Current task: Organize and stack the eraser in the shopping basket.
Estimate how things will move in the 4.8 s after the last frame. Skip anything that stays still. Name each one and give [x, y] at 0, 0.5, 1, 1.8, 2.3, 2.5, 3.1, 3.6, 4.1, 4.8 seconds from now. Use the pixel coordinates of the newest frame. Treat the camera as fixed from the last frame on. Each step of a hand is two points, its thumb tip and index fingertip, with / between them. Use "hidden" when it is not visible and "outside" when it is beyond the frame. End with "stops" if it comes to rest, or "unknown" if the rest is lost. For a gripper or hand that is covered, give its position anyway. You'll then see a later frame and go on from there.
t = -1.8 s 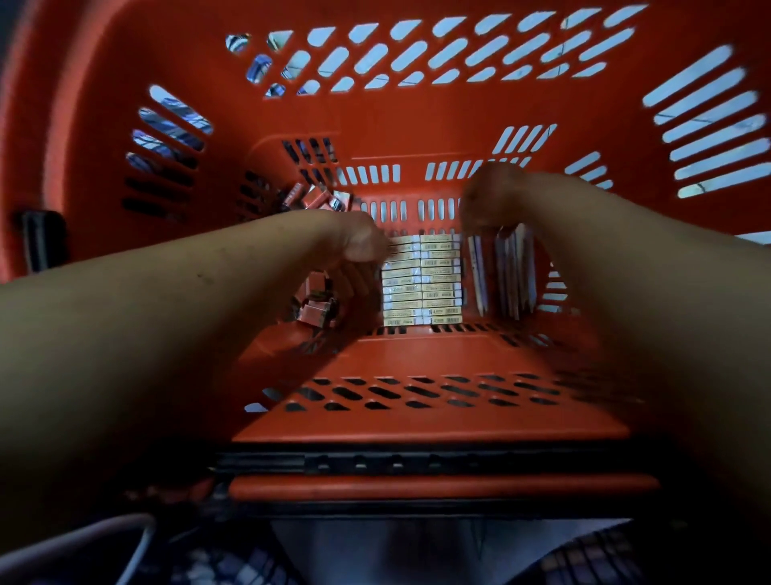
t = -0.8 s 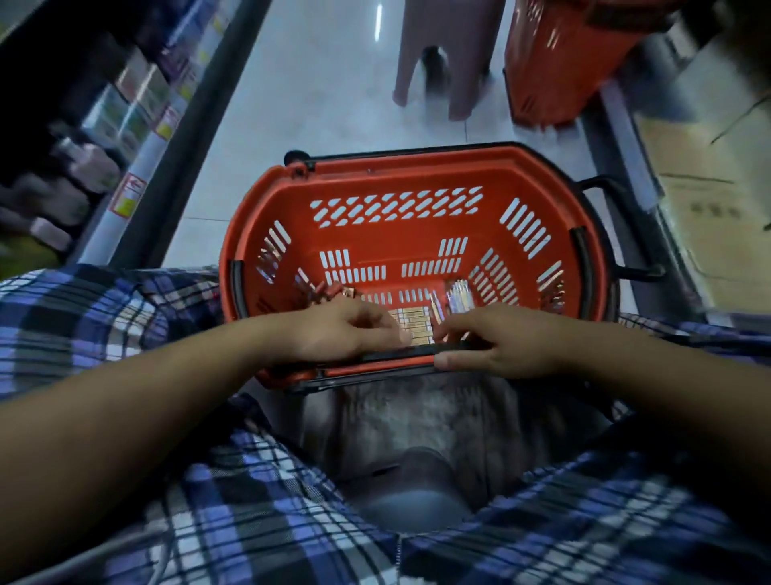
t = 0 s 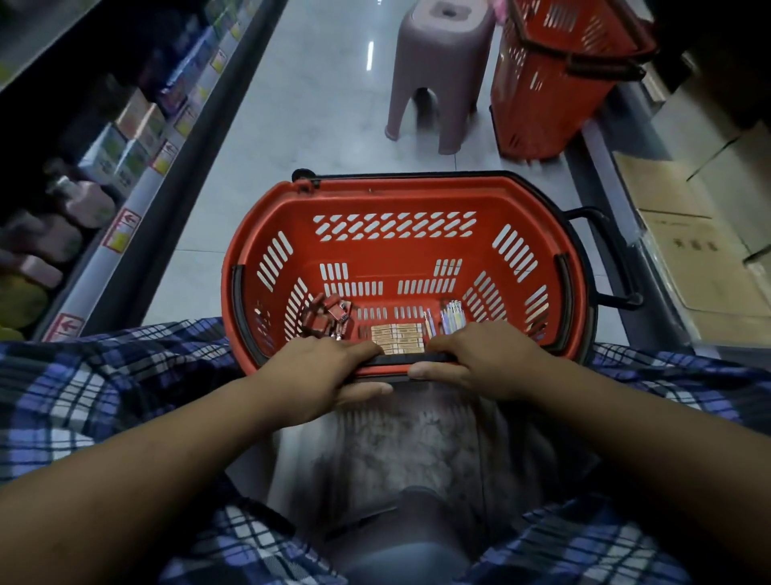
red shopping basket: [407, 277] [410, 242] [418, 218] [477, 201] [458, 229] stops
stack of yellow-sleeved erasers: [396, 333] [396, 333] [396, 333] [396, 333] [396, 333] [396, 333] [396, 333] [444, 270] stops
left hand: [391, 389]/[387, 355] [389, 337]/[386, 311] [392, 300]/[390, 277] [454, 279]/[449, 258] [426, 243]/[434, 234] [429, 251]/[435, 239] [426, 296]/[427, 275] [428, 300]/[435, 275] [429, 296]/[436, 275] [434, 303]/[434, 272]
right hand: [412, 370]/[429, 360] [407, 322]/[432, 322] [410, 289]/[438, 296] [471, 263]/[482, 277] [477, 256]/[470, 234] [471, 264]/[460, 243] [450, 293]/[446, 273] stops

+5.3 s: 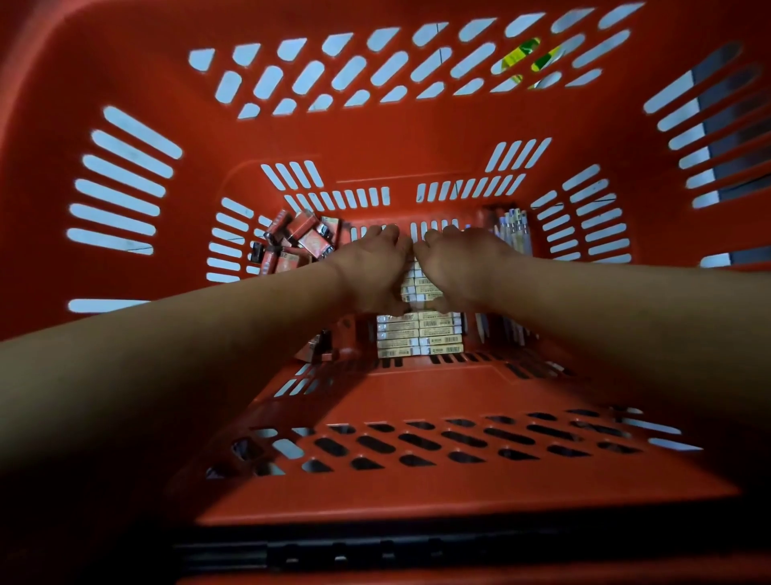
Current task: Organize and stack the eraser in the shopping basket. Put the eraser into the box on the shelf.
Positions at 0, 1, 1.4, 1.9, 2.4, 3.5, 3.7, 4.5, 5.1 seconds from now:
stack of yellow-sleeved erasers: [417, 285] [400, 240] [371, 115] hidden hidden hidden hidden hidden hidden
left hand: [410, 308]/[400, 250] [403, 276]/[388, 239] [385, 193]/[339, 148] unknown
right hand: [419, 305]/[424, 250] [436, 266]/[465, 227] [490, 186]/[577, 133] unknown

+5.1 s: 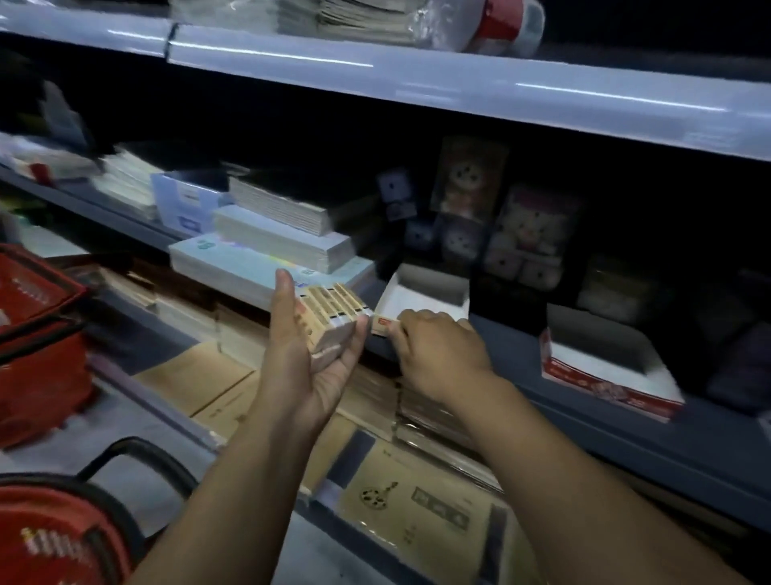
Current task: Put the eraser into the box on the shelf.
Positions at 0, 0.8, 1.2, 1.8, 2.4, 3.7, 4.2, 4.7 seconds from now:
stack of yellow-sleeved erasers: [329, 316] [413, 337] [414, 322] [412, 320] [420, 324] stops
yellow cardboard display box: [422, 302] [516, 349] [533, 348] stops
yellow-sleeved eraser: hidden hidden [440, 303] [493, 304] [475, 326] [476, 317] hidden hidden
yellow-sleeved eraser: hidden hidden hidden hidden hidden hidden [429, 303] [449, 292]
left hand: [291, 275]/[338, 293] [378, 290]/[418, 315] [386, 278]/[427, 299] [387, 278]/[411, 290] [402, 283]/[421, 294] [398, 280]/[418, 294] [390, 282]/[419, 294] [401, 279]/[413, 292]
right hand: [397, 326]/[405, 334] [475, 322]/[478, 341] [445, 306]/[440, 311] [505, 302]/[505, 304] [472, 337]/[485, 337] [492, 329]/[489, 336] [436, 301]/[439, 317] [468, 287]/[459, 306]

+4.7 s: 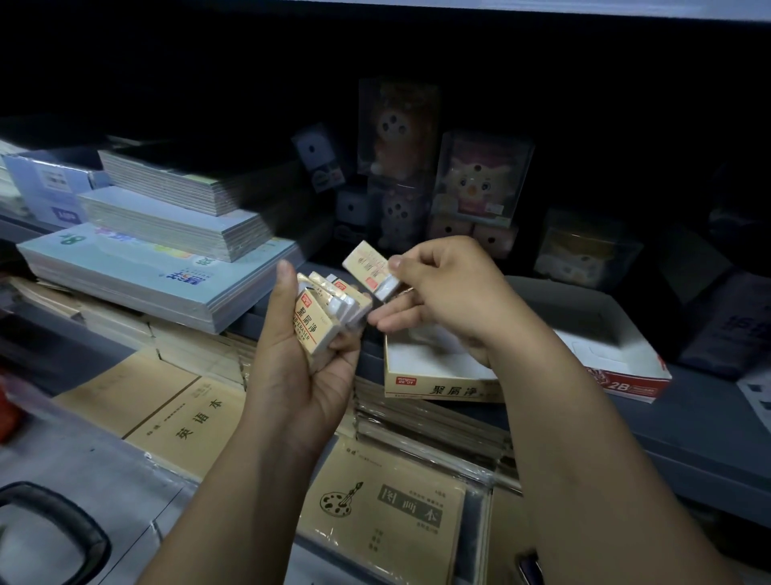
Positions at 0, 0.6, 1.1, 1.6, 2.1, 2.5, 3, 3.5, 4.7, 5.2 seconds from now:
stack of yellow-sleeved erasers: [328, 314] [331, 316] [332, 317] [333, 318] [333, 318] [334, 318] [335, 317] [327, 324] [322, 334] [331, 321]
yellow-sleeved eraser: [371, 270] [459, 250] [456, 259] [465, 270] [452, 295] [452, 299] [449, 300] hidden hidden hidden
yellow-sleeved eraser: hidden hidden hidden hidden hidden hidden hidden [337, 294] [346, 292] [415, 313]
left hand: [294, 260]/[322, 275] [303, 268]/[324, 278] [308, 271]/[328, 276] [309, 270]/[330, 278] [312, 269]/[332, 279] [313, 270]/[332, 277] [313, 272]/[332, 281] [310, 272]/[349, 279] [318, 286]/[344, 281] [324, 288]/[341, 290]
right hand: [393, 262]/[385, 286] [468, 266]/[468, 257] [456, 269]/[463, 270] [470, 267]/[471, 279] [476, 277]/[480, 291] [468, 295]/[471, 298] [480, 305]/[457, 295] [345, 293]/[345, 290] [358, 286]/[361, 282] [431, 294]/[425, 299]

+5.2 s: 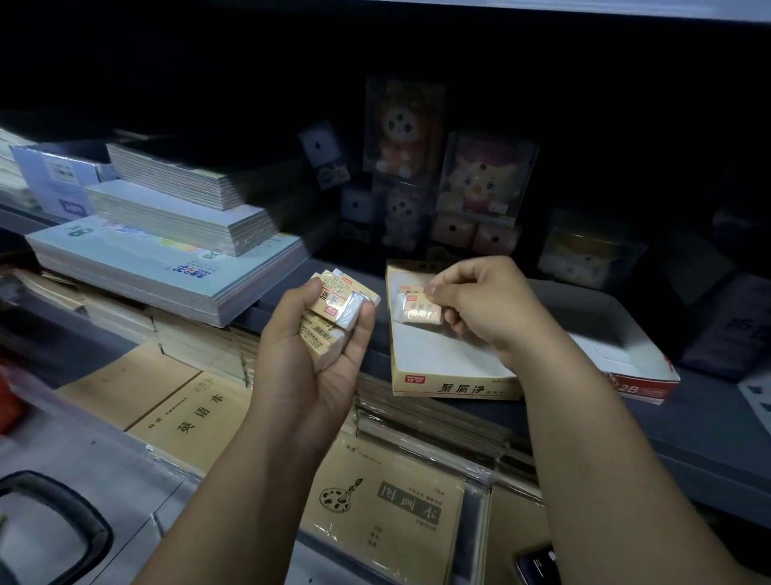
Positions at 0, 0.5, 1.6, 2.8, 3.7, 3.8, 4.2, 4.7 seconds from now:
yellow-sleeved eraser: hidden hidden hidden [458, 288] [461, 305] [463, 303] [460, 308] [452, 304]
left hand: [329, 282]/[345, 286] [331, 282]/[346, 284] [337, 284]/[354, 284] [345, 311]/[349, 297] stops
right hand: [434, 291]/[428, 296] [415, 328]/[414, 303] [360, 273]/[371, 273] [458, 273]/[456, 270] [468, 295]/[459, 292] [463, 319]/[455, 298] [473, 318]/[451, 294] [452, 313]/[452, 317]

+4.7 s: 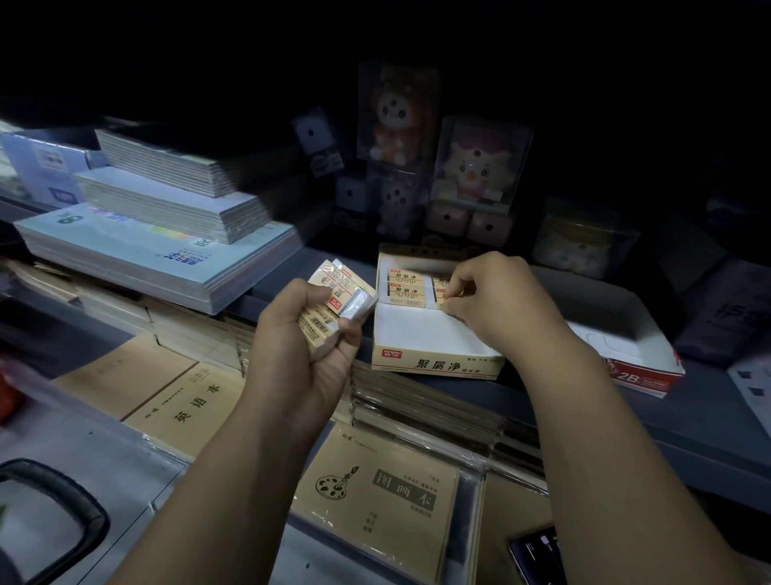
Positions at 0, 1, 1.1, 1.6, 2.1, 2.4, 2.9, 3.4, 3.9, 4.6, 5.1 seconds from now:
stack of yellow-sleeved erasers: [335, 305] [326, 311] [327, 310] [329, 309] [330, 310] [331, 310] [329, 316] [324, 319] stops
yellow-sleeved eraser: hidden [364, 258] [377, 262] [399, 292] [406, 312] [404, 309] stops
yellow-sleeved eraser: hidden [350, 286] [351, 287] [348, 285] [349, 286] [349, 286] [347, 289] [342, 287] [431, 271] [449, 314] [446, 313]
left hand: [338, 295]/[342, 288] [353, 301]/[351, 283] [353, 303]/[342, 283] [351, 297]/[338, 292] [348, 292]/[343, 290] [347, 291]/[341, 289] [345, 297]/[337, 296] [341, 300]/[344, 290] [337, 296]/[342, 285] stops
right hand: [445, 300]/[446, 304] [365, 275]/[372, 261] [382, 269]/[386, 249] [411, 290]/[419, 288] [406, 334]/[414, 307] [407, 329]/[419, 309] [397, 311]/[412, 304] [351, 302]/[361, 289] [442, 269]/[437, 268] [442, 306]/[440, 302] [437, 329]/[444, 312]

